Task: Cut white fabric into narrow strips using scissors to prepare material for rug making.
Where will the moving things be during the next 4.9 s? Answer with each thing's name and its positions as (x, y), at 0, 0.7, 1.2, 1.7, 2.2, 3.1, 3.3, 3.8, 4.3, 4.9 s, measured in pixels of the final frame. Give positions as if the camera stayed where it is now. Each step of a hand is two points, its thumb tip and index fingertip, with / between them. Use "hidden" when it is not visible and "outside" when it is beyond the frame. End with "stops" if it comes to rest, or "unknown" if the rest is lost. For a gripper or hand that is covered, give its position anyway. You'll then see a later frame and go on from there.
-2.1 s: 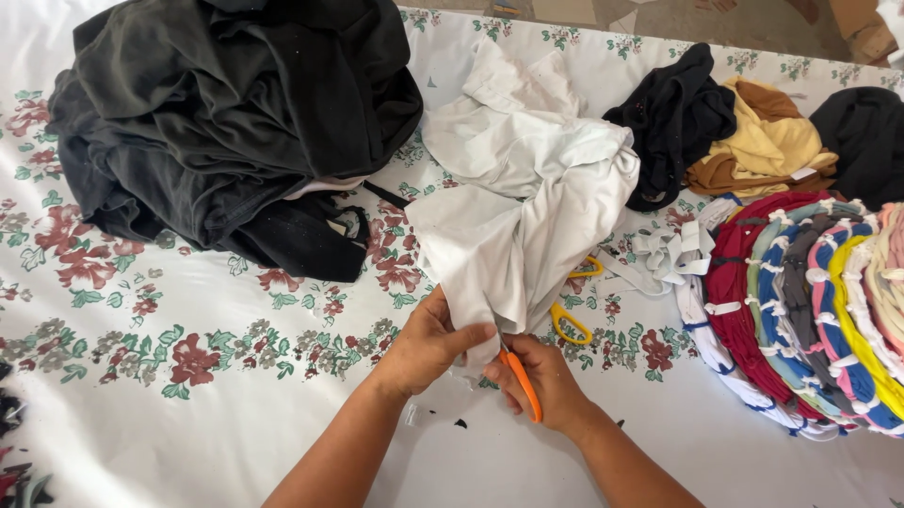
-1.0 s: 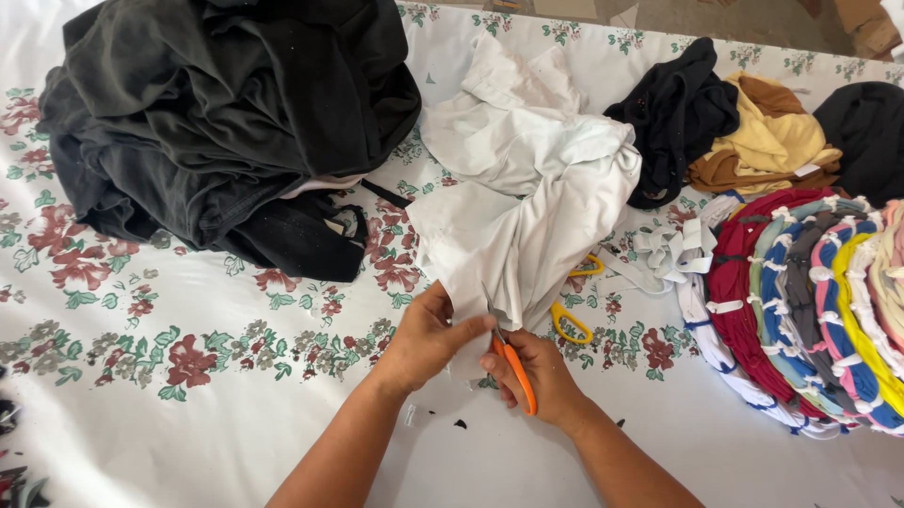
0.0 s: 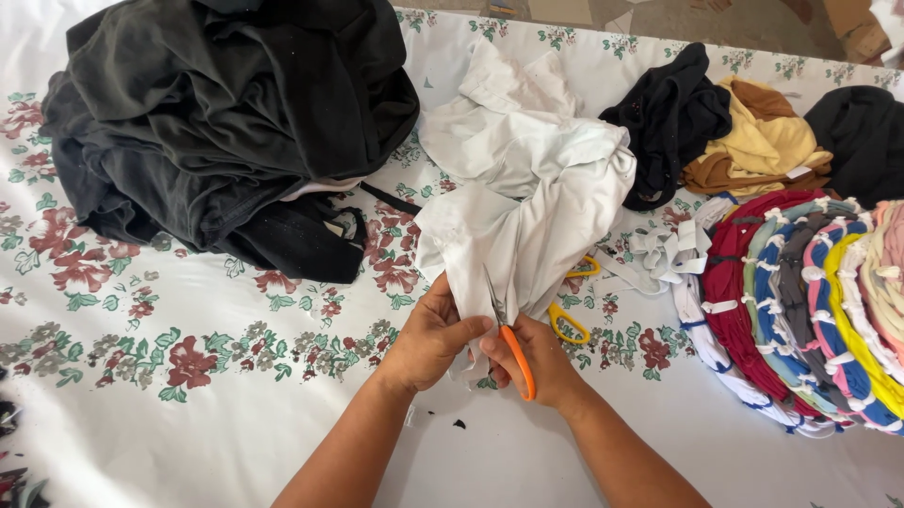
orange-handled scissors: (511, 340) (508, 334) (510, 332) (507, 327) (504, 322) (500, 315) (497, 312) (489, 300) stops
left hand: (487, 322)/(482, 263) (481, 292)/(481, 248) (485, 298)/(488, 256) (484, 289)/(480, 242) (480, 294)/(468, 225) (480, 271)/(473, 240) (466, 248)/(463, 231) (468, 258)/(463, 224) (460, 249)/(460, 223) (459, 249)/(437, 212)
right hand: (482, 339)/(482, 341) (480, 334)/(489, 343) (481, 330)/(487, 339) (479, 325)/(486, 334) (478, 319)/(484, 332) (471, 312)/(483, 328) (470, 310)/(478, 323) (463, 299)/(469, 306) (460, 298)/(468, 307) (455, 292)/(456, 288)

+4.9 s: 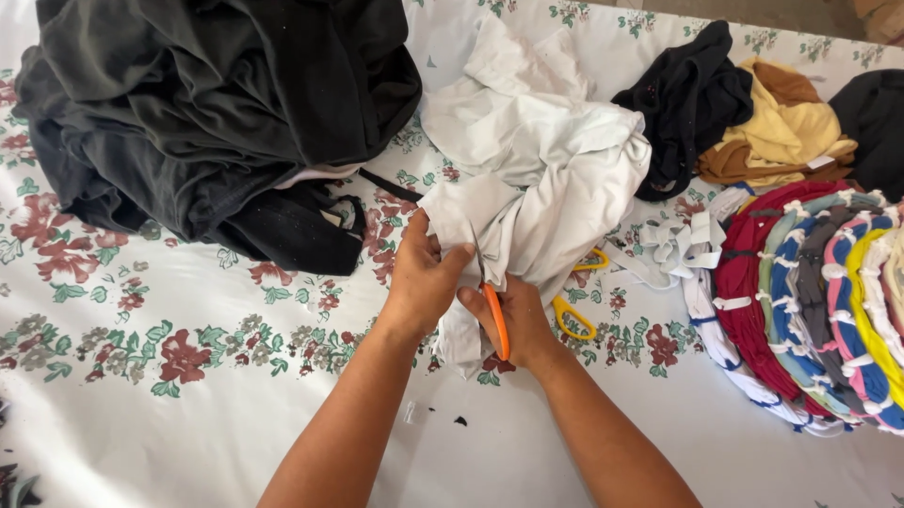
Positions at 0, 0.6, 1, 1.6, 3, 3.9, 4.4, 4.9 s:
white fabric garment: (531, 181) (533, 184) (528, 187) (555, 212) (528, 238) (557, 206) (570, 195) (563, 197)
orange-handled scissors: (492, 298) (490, 300) (529, 322) (597, 190) (567, 176) (684, 209) (607, 264) (567, 330)
left hand: (469, 246)/(446, 207) (470, 251)/(456, 217) (439, 245)/(447, 234) (519, 314)/(530, 315) (500, 344)/(502, 316) (495, 308)/(482, 288) (464, 239)/(497, 241) (461, 216)/(500, 219)
right hand: (463, 291)/(464, 285) (461, 291)/(468, 307) (502, 335)/(502, 310) (558, 198)/(619, 160) (543, 175)/(583, 155) (672, 200)/(695, 197) (574, 281)/(571, 215) (545, 349)/(541, 313)

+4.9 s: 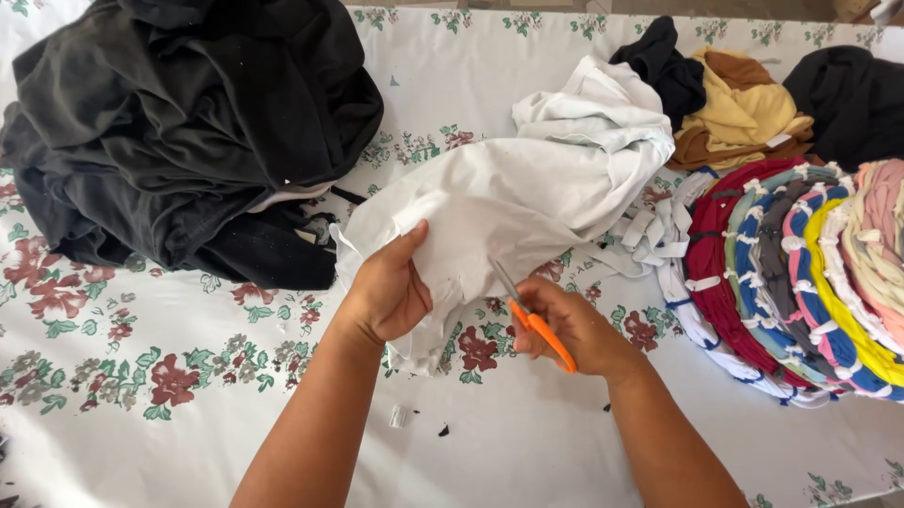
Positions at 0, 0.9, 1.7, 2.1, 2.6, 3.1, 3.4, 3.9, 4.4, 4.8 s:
orange-handled scissors: (535, 323) (487, 330) (491, 337) (491, 335) (491, 346) stops
left hand: (420, 221)/(460, 221) (447, 281)/(470, 225) (456, 299)/(474, 233) (470, 300)/(472, 251) (460, 300)/(459, 257) (468, 319)/(467, 284) (463, 304)/(459, 282) (458, 300)/(459, 272) (464, 318)/(468, 289) (464, 313)/(463, 279)
right hand: (516, 344)/(510, 309) (462, 338)/(463, 319) (464, 342)/(472, 345) (465, 342)/(469, 338) (465, 354)/(474, 356) (469, 348)/(470, 340) (469, 358)/(478, 359) (467, 359)/(477, 360) (469, 356)/(477, 357) (463, 357)/(468, 348)

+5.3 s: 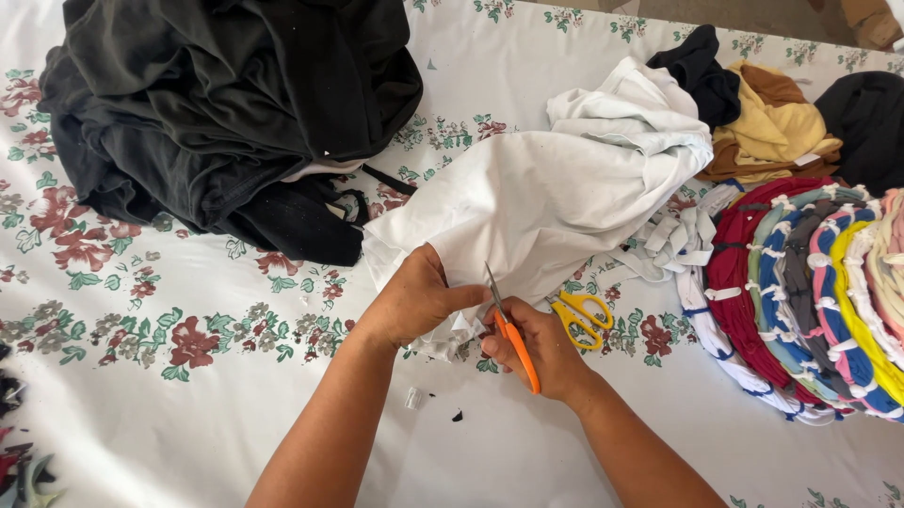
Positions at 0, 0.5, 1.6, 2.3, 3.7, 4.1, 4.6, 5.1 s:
white fabric garment: (545, 195) (551, 196) (559, 196) (562, 194) stops
left hand: (488, 295)/(481, 259) (487, 294)/(481, 261) (480, 289)/(481, 231) (487, 300)/(481, 248) (490, 297)/(492, 267) (498, 306)/(503, 249) (496, 301)/(495, 244) (499, 309)/(502, 250)

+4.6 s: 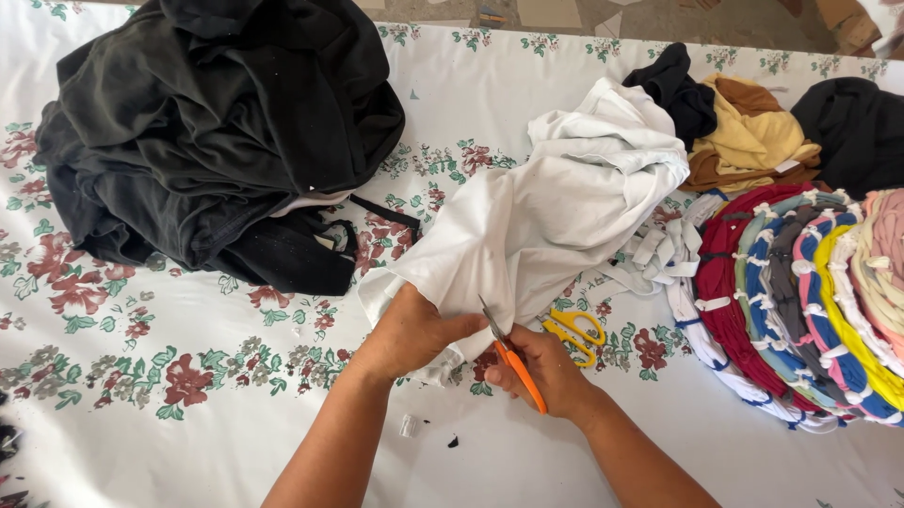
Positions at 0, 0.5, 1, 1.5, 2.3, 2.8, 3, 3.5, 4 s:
left hand: (481, 325)/(478, 269) (484, 333)/(484, 275) (473, 320)/(471, 292) (477, 329)/(478, 274) (475, 330)/(470, 258) (478, 324)/(473, 261) (479, 328)/(474, 261) (481, 330)/(486, 285) (482, 334)/(487, 276)

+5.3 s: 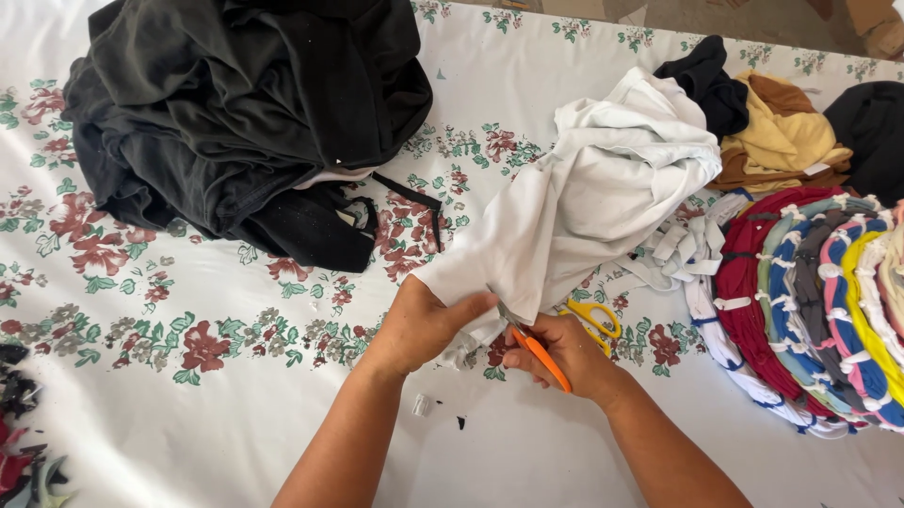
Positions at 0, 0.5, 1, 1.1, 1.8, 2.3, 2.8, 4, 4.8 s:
left hand: (490, 302)/(492, 275) (494, 315)/(489, 264) (485, 326)/(485, 287) (485, 325)/(484, 294) (480, 304)/(483, 287) (491, 325)/(492, 309) (477, 306)/(479, 288) (491, 327)/(489, 303) (489, 321)/(487, 295)
right hand: (505, 361)/(511, 350) (499, 359)/(508, 351) (501, 371)/(498, 346) (498, 369)/(498, 346) (500, 362)/(506, 356) (499, 370)/(497, 350) (500, 364)/(505, 358) (504, 368)/(492, 341) (501, 358)/(502, 347)

